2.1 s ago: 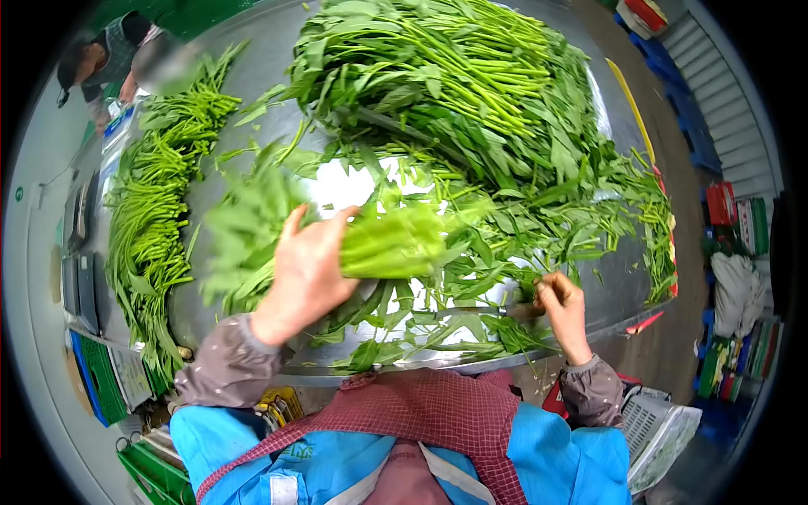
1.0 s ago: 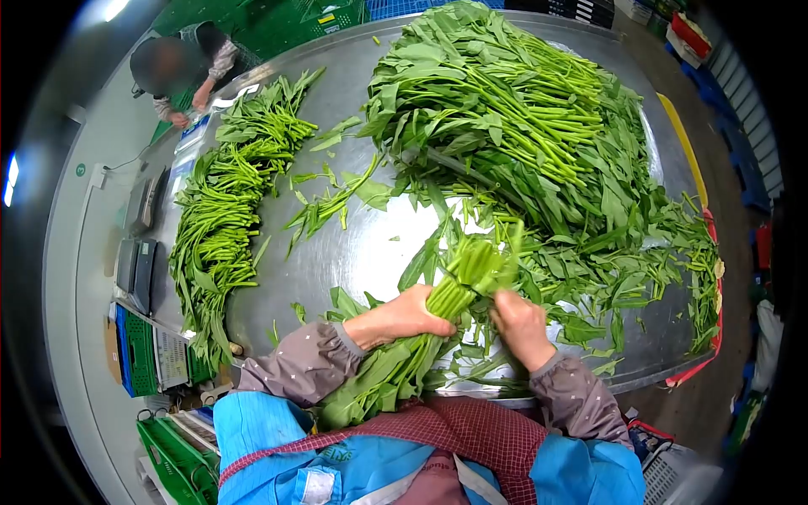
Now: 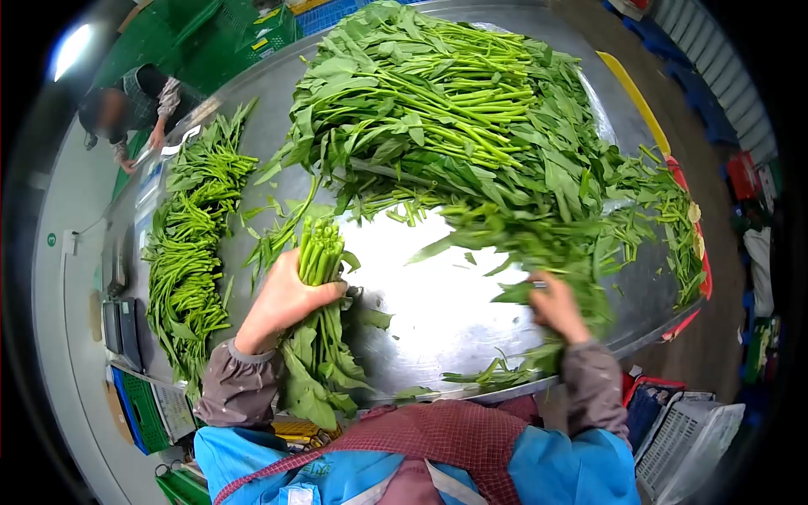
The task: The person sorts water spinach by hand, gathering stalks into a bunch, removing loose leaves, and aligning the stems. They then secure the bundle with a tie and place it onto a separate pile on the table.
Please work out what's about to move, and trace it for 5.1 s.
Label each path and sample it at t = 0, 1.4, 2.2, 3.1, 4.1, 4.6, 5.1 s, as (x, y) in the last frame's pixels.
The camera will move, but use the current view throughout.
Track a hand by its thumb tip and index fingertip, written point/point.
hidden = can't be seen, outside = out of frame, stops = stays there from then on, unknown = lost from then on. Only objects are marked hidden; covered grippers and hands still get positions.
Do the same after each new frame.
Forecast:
bunch of water spinach: (318, 309) (400, 300) (324, 312) (309, 336) (322, 336) (335, 345) (337, 344)
heap of loose leaves and stem trimmings: (555, 259) (609, 270) stops
left hand: (341, 287)/(330, 269) (382, 353)/(385, 319) (295, 328)/(300, 283) (286, 342)/(307, 301) (299, 346)/(311, 312) (313, 350)/(333, 313) (308, 352)/(323, 312)
right hand: (534, 294)/(529, 274) (397, 291)/(395, 276) (443, 307)/(446, 284) (446, 283)/(443, 266) (498, 219)/(500, 221) (463, 229)/(460, 218) (445, 270)/(441, 271)

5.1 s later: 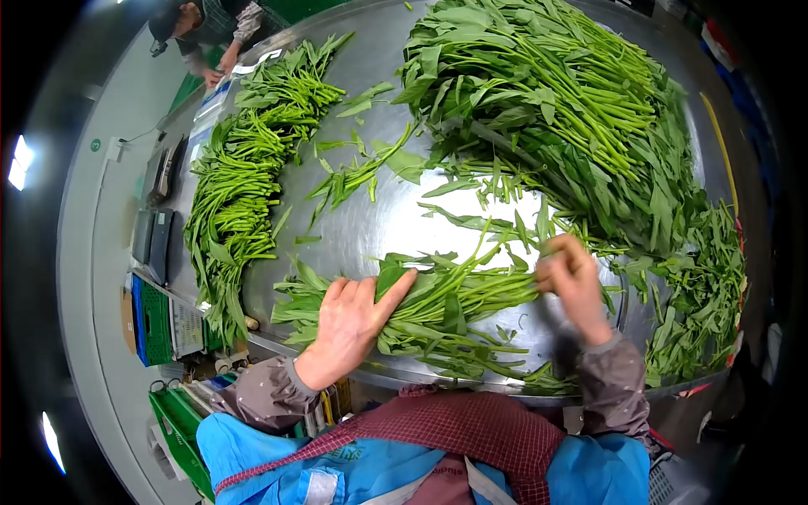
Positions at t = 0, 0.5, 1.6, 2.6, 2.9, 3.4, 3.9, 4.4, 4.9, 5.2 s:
bunch of water spinach: (410, 309) (427, 320) (419, 285) (398, 286) (388, 291) (393, 292) (392, 299) (398, 304) (400, 304) (395, 289)
left hand: (372, 310)/(406, 271) (387, 314)/(420, 286) (376, 310)/(387, 256) (381, 307)/(373, 253) (371, 318)/(364, 269) (371, 317)/(366, 268) (381, 319)/(376, 270) (383, 322)/(384, 274) (390, 326)/(388, 274) (382, 327)/(375, 278)
right hand: (546, 261)/(543, 260) (496, 314)/(486, 296) (573, 276)/(560, 273) (521, 306)/(525, 265) (582, 247)/(585, 243) (552, 251)/(555, 238) (523, 236)/(528, 234) (486, 255)/(487, 252) (478, 263)/(484, 261) (591, 243)/(597, 222)

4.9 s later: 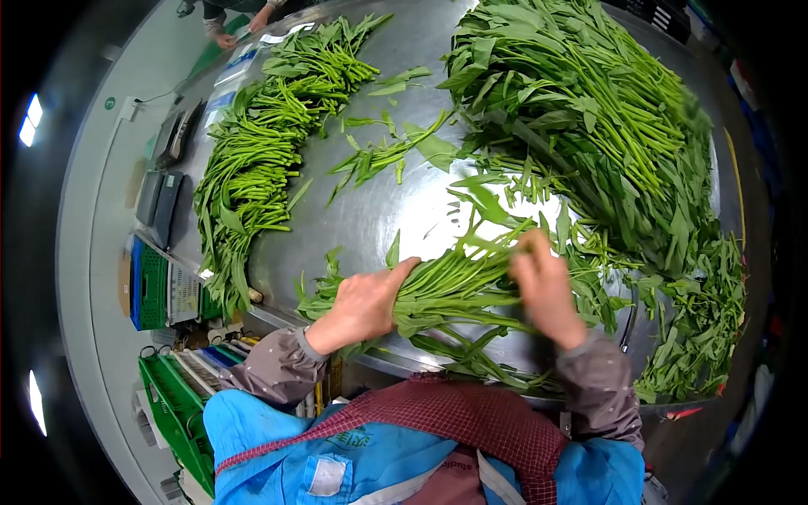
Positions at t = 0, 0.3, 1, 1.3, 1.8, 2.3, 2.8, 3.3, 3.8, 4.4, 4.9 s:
bunch of water spinach: (423, 290) (417, 274) (448, 293) (430, 289) (429, 290) (435, 306) (442, 316) (452, 323) (425, 308) (417, 310) (429, 317)
left hand: (409, 312)/(414, 259) (400, 312)/(397, 261) (425, 331)/(422, 280) (405, 341)/(410, 288) (397, 345)/(408, 330) (391, 357)/(423, 353) (400, 369)/(421, 355) (423, 372)/(439, 361) (380, 357)/(420, 346) (378, 350)/(420, 336) (401, 365)/(423, 341)
right hand: (510, 258)/(516, 256) (616, 253)/(623, 233) (499, 292)/(513, 284) (618, 214)/(612, 229) (477, 306)/(497, 250) (547, 254)/(545, 245) (516, 281)/(523, 271) (513, 270)/(499, 245) (511, 296)/(514, 272) (532, 250)/(530, 239) (601, 231)/(608, 202)

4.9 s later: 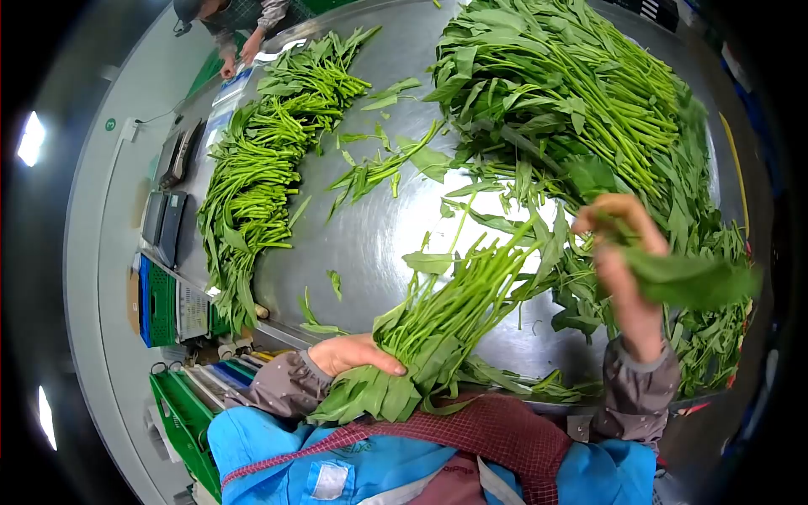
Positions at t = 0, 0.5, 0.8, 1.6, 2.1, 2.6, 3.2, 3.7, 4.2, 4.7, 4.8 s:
bunch of water spinach: (427, 328) (432, 334) (447, 344) (421, 357) (395, 340) (450, 286) (453, 282) (442, 269) (449, 275) stops
left hand: (399, 376)/(422, 351) (403, 396)/(424, 346) (405, 392)/(417, 330) (376, 358)/(420, 335) (358, 320)/(407, 310) (329, 238)/(366, 197) (426, 342)/(412, 326) (438, 347)/(432, 311) (465, 349)/(471, 327) (460, 348)/(473, 331) (461, 352)/(469, 326)
right hand: (585, 238)/(593, 207) (622, 289)/(625, 239) (509, 343)/(520, 333) (629, 251)/(634, 224) (500, 418)/(471, 349) (480, 335)/(445, 344) (465, 362)/(456, 351) (462, 372)/(462, 350) (482, 349)/(480, 341) (470, 336)/(474, 327) (470, 335)/(473, 324)

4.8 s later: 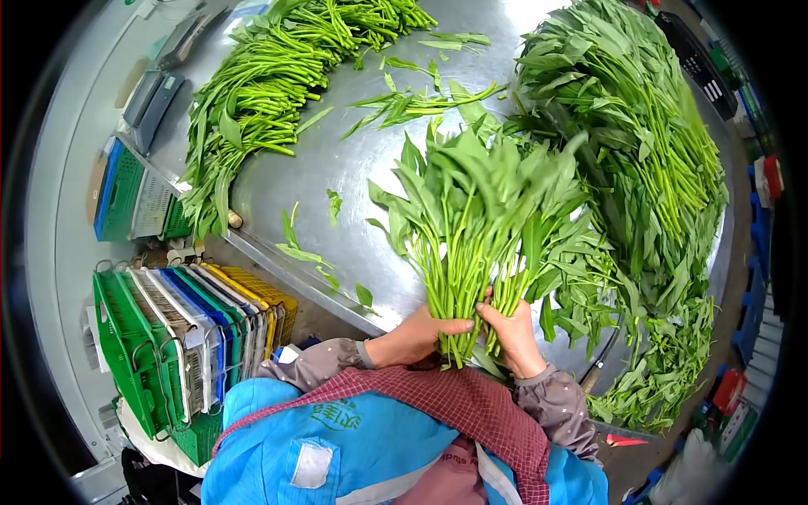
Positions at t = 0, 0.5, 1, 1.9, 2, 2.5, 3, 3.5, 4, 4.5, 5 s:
bunch of water spinach: (473, 240) (477, 243) (484, 240) (481, 241) (482, 241) (480, 231) (444, 239) (467, 231) (463, 233) (457, 238) (456, 238)
left hand: (473, 323)/(481, 297) (470, 331)/(480, 305) (471, 333)/(482, 304) (474, 327)/(479, 292) (474, 325)/(479, 295) (473, 337)/(478, 321) (458, 312)/(468, 285) (457, 310)/(469, 299) (472, 322)/(484, 306) (474, 328)/(478, 300) (476, 329)/(479, 298)
right hand: (479, 307)/(482, 296) (490, 285)/(489, 285) (496, 277)/(493, 285) (496, 278)/(488, 273) (496, 279)/(496, 280) (480, 327)/(477, 313) (606, 285)/(619, 258) (476, 300)/(470, 293) (510, 291)/(522, 296) (494, 288)/(502, 292) (477, 308)/(480, 299)

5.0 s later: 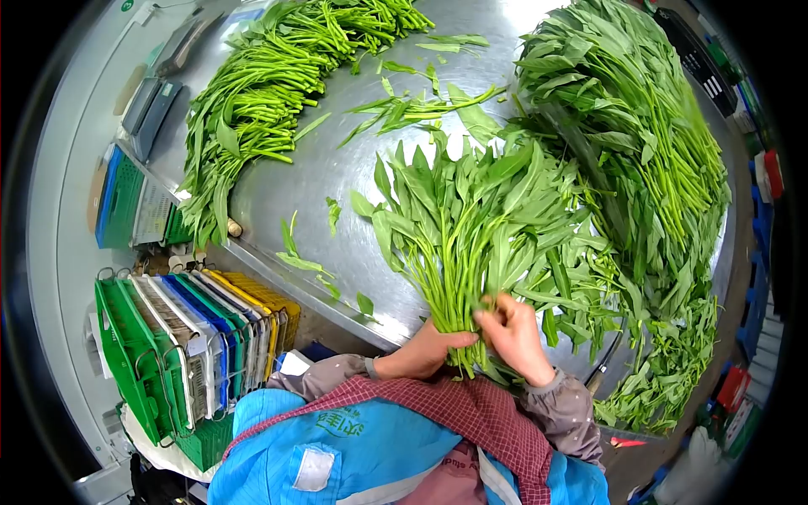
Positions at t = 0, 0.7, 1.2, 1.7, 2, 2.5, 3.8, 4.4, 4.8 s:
bunch of water spinach: (457, 246) (462, 249) (445, 243) (514, 261) (516, 260) (495, 258) (479, 227) (488, 209) (491, 216)
left hand: (478, 338)/(480, 306) (471, 339)/(481, 315) (469, 327)/(470, 297) (471, 321)/(462, 297) (490, 333)/(492, 313) (480, 320)/(486, 314) (497, 346)/(499, 306) (484, 324)/(486, 308) (487, 324)/(490, 295)
right hand: (478, 317)/(481, 307) (505, 274)/(509, 277) (498, 358)/(502, 332) (517, 314)/(493, 302) (507, 310)/(504, 294) (513, 309)/(491, 303) (510, 305)/(515, 304) (543, 395)/(541, 391) (499, 310)/(506, 290)

